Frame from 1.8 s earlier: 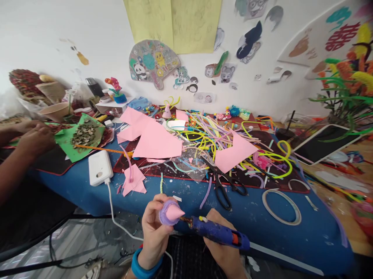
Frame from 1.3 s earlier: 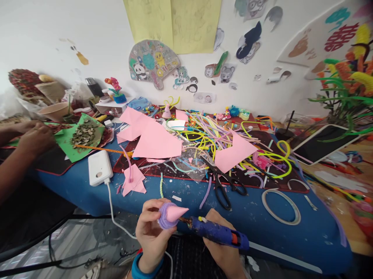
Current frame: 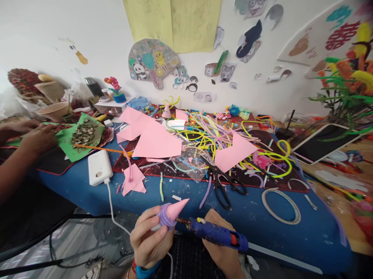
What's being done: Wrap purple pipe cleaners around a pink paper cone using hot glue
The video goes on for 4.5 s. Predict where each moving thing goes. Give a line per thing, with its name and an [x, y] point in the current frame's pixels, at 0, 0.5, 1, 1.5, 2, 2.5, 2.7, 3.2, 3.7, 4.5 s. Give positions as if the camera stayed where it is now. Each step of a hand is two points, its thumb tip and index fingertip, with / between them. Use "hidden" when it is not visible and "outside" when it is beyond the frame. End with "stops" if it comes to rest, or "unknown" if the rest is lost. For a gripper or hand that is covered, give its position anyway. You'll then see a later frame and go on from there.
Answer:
pink paper cone with purple wrapping: [171, 214] [171, 216] [170, 217] [169, 217] [149, 199] [133, 200] [134, 200] [151, 195] [176, 192] [189, 204]
blue hot glue gun: [214, 232] [214, 235] [214, 236] [214, 234] [226, 219] [188, 180] [169, 176] [167, 168] [166, 172] [166, 172]
short purple pipe cleaner: [206, 193] [206, 193] [206, 193] [206, 193] [206, 193] [206, 193] [206, 193] [206, 193] [205, 200] [218, 212]
left hand: [171, 213]/[165, 231] [171, 216]/[165, 235] [169, 224]/[160, 240] [168, 220]/[162, 241] [145, 206]/[140, 198] [130, 205]/[125, 201] [131, 205]/[124, 202] [148, 199]/[140, 193] [173, 195]/[170, 191] [182, 205]/[181, 208]
right hand: [202, 220]/[205, 237] [200, 223]/[205, 239] [200, 225]/[204, 240] [200, 225]/[204, 238] [208, 213]/[208, 216] [184, 192]/[182, 189] [164, 193]/[165, 182] [171, 178]/[168, 172] [211, 198]/[202, 202] [209, 203]/[204, 210]

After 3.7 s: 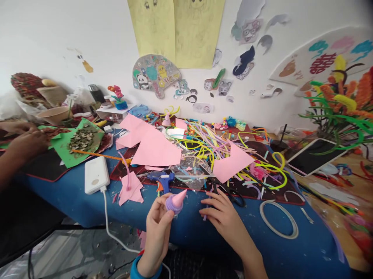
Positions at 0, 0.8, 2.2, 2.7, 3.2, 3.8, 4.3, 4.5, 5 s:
pink paper cone with purple wrapping: [176, 202] [190, 216] [187, 217] [186, 218] [185, 221] [184, 223] [186, 234] [186, 239] [184, 246]
left hand: [173, 206]/[170, 202] [182, 217]/[181, 221] [188, 224]/[183, 217] [188, 225]/[182, 216] [190, 231]/[181, 218] [183, 239]/[180, 217] [175, 245]/[182, 223] [173, 249]/[185, 229] [171, 250]/[183, 238]
right hand: [210, 209]/[201, 214] [210, 215]/[204, 223] [200, 230]/[193, 225] [201, 233]/[192, 227] [202, 236]/[190, 234] [207, 237]/[191, 236] [205, 240]/[206, 252] [203, 244]/[209, 258] [205, 248]/[210, 262]

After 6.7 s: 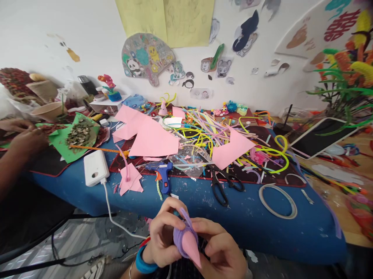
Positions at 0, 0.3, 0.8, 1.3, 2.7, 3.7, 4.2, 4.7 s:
pink paper cone with purple wrapping: [188, 243] [187, 250] [188, 253] [190, 252] [189, 243] [189, 249] [193, 239] [192, 235]
short purple pipe cleaner: [187, 219] [189, 224] [189, 225] [190, 226] [189, 224] [188, 229] [192, 220] [189, 218]
left hand: [184, 256]/[184, 232] [173, 252]/[184, 236] [179, 248]/[185, 239] [182, 253]/[187, 243] [181, 239]/[181, 228] [186, 242]/[189, 241] [193, 262]/[194, 230] [193, 242]/[192, 227]
right hand: [195, 253]/[203, 258] [194, 256]/[204, 266] [195, 259]/[205, 268] [197, 259]/[206, 267] [197, 245]/[206, 265] [196, 254]/[207, 270] [201, 245]/[209, 260] [201, 239]/[209, 251]

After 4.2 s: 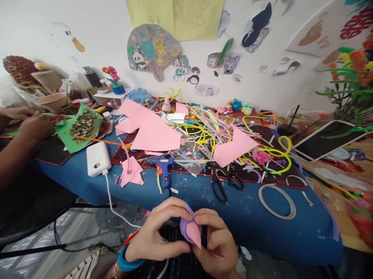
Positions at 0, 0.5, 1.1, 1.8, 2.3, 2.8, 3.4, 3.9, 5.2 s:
pink paper cone with purple wrapping: [192, 231] [190, 227] [189, 230] [190, 214] [201, 216] [203, 212] [207, 211] [207, 214] [210, 210]
short purple pipe cleaner: [191, 213] [189, 211] [185, 214] [181, 208] [193, 212] [197, 207] [201, 205] [201, 206] [204, 203]
left hand: [191, 252]/[193, 222] [191, 233]/[191, 219] [189, 245]/[185, 204] [194, 229]/[186, 211] [193, 214]/[199, 209] [195, 210]/[200, 209] [198, 211]/[201, 210] [197, 211]/[202, 215] [202, 208]/[206, 209]
right hand: [199, 237]/[207, 251] [199, 231]/[206, 243] [200, 235]/[205, 249] [196, 229]/[195, 207] [204, 221]/[200, 201] [205, 217]/[203, 200] [211, 217]/[211, 203] [210, 221]/[208, 211] [212, 215]/[213, 207]

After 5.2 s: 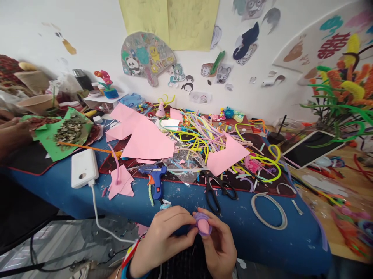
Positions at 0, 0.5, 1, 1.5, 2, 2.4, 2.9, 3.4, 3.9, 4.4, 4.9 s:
pink paper cone with purple wrapping: [203, 226] [204, 210] [208, 190] [209, 188] [212, 187] [215, 189] [212, 187] [213, 189] [211, 184] [206, 187] [205, 188]
short purple pipe cleaner: [196, 219] [194, 210] [202, 191] [203, 190] [207, 193] [218, 196] [218, 190] [220, 190] [217, 190] stops
left hand: [195, 224]/[199, 225] [202, 221]/[199, 199] [207, 195]/[203, 187] [209, 192]/[207, 178] [214, 201]/[208, 179] [209, 192]/[215, 181] [214, 193]/[210, 183] [215, 197]/[212, 186] [210, 192]/[205, 172] [210, 198]/[203, 181] [209, 193]/[204, 178]
right hand: [205, 231]/[206, 222] [208, 218]/[214, 203] [213, 198]/[211, 187] [213, 201]/[212, 192] [217, 197]/[218, 194] [219, 196]/[219, 191] [218, 196]/[216, 188] [217, 195]/[214, 189] [219, 191]/[215, 187] [214, 190]/[211, 189] [213, 189]/[210, 186]

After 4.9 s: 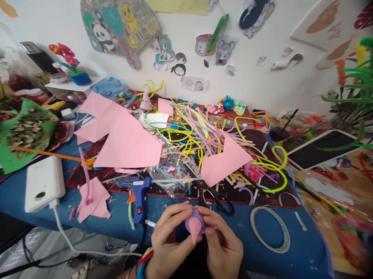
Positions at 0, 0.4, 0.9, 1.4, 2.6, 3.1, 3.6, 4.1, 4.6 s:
pink paper cone with purple wrapping: [195, 224] [192, 222] [195, 222] [177, 191] [176, 219] [196, 254] outside outside outside
short purple pipe cleaner: [207, 228] [205, 225] [208, 220] [184, 191] [186, 214] [200, 254] outside outside outside
black-handled scissors: [213, 199] [213, 199] [213, 199] [213, 199] [233, 263] outside hidden outside outside
left hand: [201, 232]/[194, 211] [193, 223]/[194, 211] [202, 237]/[198, 210] [172, 191]/[183, 187] [189, 237]/[185, 210] [185, 248]/[198, 237] outside outside outside
right hand: [206, 225]/[201, 220] [202, 227]/[200, 213] [210, 219]/[203, 205] [223, 214]/[222, 218] outside/[192, 273] [212, 276]/[208, 255] outside outside outside

